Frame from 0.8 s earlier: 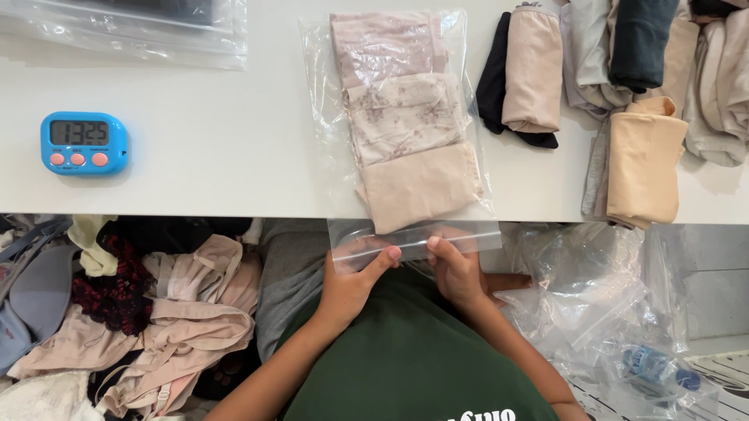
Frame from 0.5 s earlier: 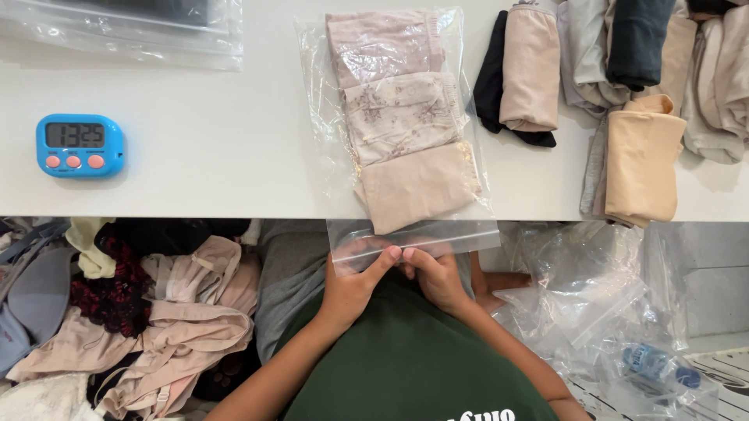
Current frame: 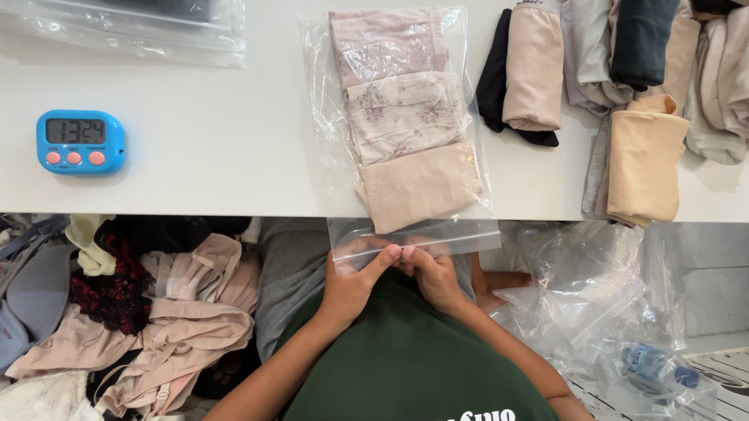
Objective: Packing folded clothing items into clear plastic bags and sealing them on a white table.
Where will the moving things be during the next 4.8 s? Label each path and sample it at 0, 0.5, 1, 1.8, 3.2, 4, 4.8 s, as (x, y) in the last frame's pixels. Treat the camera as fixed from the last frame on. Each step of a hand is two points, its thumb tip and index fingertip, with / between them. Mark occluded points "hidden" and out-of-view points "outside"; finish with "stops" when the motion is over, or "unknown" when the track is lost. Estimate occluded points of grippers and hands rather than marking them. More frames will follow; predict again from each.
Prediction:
left hand: (405, 245)/(401, 251) (395, 244)/(393, 261) (382, 247)/(374, 273) (361, 243)/(372, 275) (335, 241)/(351, 272) (334, 242)/(352, 272) (343, 247)/(358, 280)
right hand: (405, 247)/(410, 270) (402, 246)/(410, 268) (403, 243)/(411, 266) (391, 248)/(400, 272) (473, 226)/(451, 257) (510, 229)/(465, 257) (486, 239)/(444, 242)

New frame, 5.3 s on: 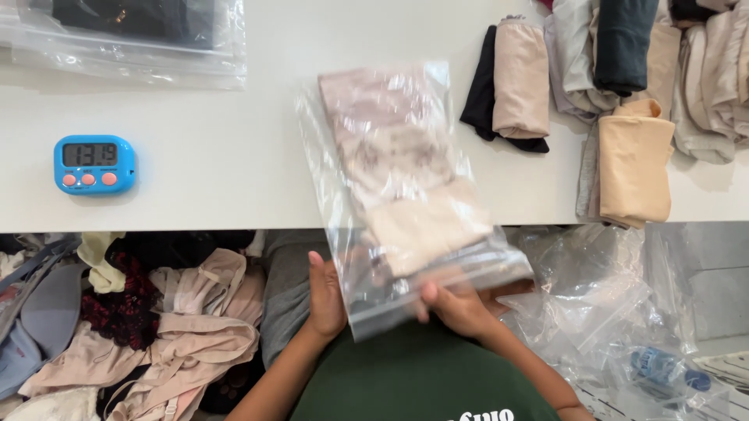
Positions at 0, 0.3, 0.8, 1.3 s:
clear zip bag of folded pink and beige garments: (404, 185) (407, 220) (222, 54) outside
left hand: (312, 252)/(376, 265) (349, 244)/(384, 256) (347, 244)/(364, 254) (346, 244)/(361, 253)
right hand: (426, 288)/(424, 315) (472, 275)/(442, 310) outside outside

